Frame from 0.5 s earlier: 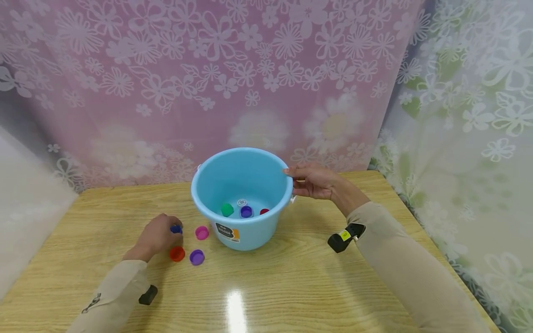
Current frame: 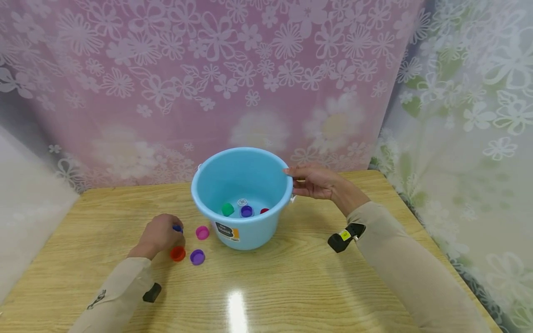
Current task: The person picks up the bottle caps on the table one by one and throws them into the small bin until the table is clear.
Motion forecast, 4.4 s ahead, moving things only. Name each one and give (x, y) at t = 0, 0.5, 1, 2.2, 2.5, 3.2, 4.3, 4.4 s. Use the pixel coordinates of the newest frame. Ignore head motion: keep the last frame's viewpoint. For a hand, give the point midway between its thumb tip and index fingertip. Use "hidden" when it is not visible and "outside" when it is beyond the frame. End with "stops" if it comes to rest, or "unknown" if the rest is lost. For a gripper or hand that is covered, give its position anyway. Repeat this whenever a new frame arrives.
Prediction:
blue bottle cap: (177, 228) (172, 223) (162, 197) (222, 162) (236, 173) (235, 206) stops
left hand: (188, 234) (183, 225) (175, 198) (233, 163) (246, 174) (247, 182) (184, 165) (180, 169)

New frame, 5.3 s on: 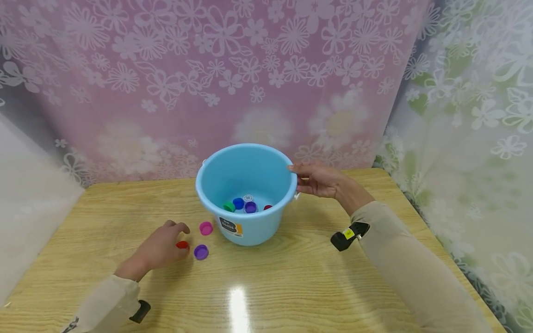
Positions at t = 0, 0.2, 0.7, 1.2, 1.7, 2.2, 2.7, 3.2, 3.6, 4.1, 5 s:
red bottle cap: (182, 245) (183, 245) (183, 246) (183, 248) (181, 248) (166, 231) (160, 198) (186, 169) (218, 162) (246, 163) hidden
left hand: (194, 241) (196, 245) (195, 251) (194, 252) (191, 253) (179, 232) (173, 201) (198, 172) (229, 162) (253, 166) (246, 160)

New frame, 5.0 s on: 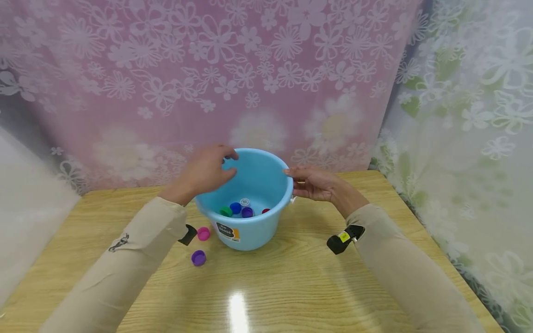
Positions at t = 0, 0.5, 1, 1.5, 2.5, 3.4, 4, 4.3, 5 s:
pink bottle cap: (203, 233) (203, 233) (203, 233) (203, 233) (200, 230) (195, 227) (171, 191) (179, 171) (229, 167)
left hand: (242, 165) (202, 160) (174, 185) (208, 222) (207, 239) (202, 234) (184, 192) (191, 171) (240, 169)

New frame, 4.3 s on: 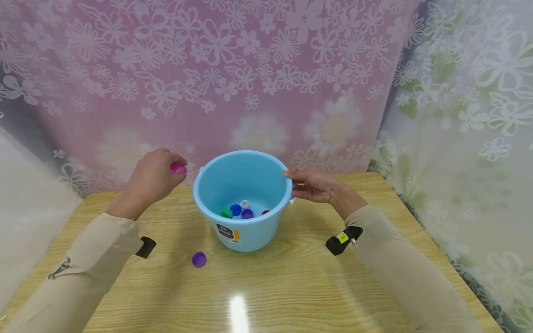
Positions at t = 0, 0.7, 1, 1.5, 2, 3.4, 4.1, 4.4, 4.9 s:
pink bottle cap: (178, 168) (227, 165) (236, 171) (234, 198) stops
purple bottle cap: (199, 259) (199, 259) (199, 259) (199, 259) (199, 259) (198, 255) (195, 254) (195, 253) (185, 234)
left hand: (190, 169) (238, 168) (246, 172) (246, 176) (225, 166) (211, 254) (207, 257) (206, 256) (196, 234)

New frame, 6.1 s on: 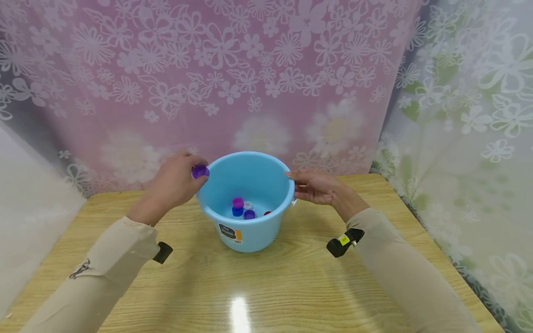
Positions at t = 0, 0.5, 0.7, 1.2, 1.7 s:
purple bottle cap: (200, 171) (232, 171) (239, 175) (248, 177) (272, 207)
left hand: (213, 171) (243, 172) (250, 176) (259, 177) (260, 180)

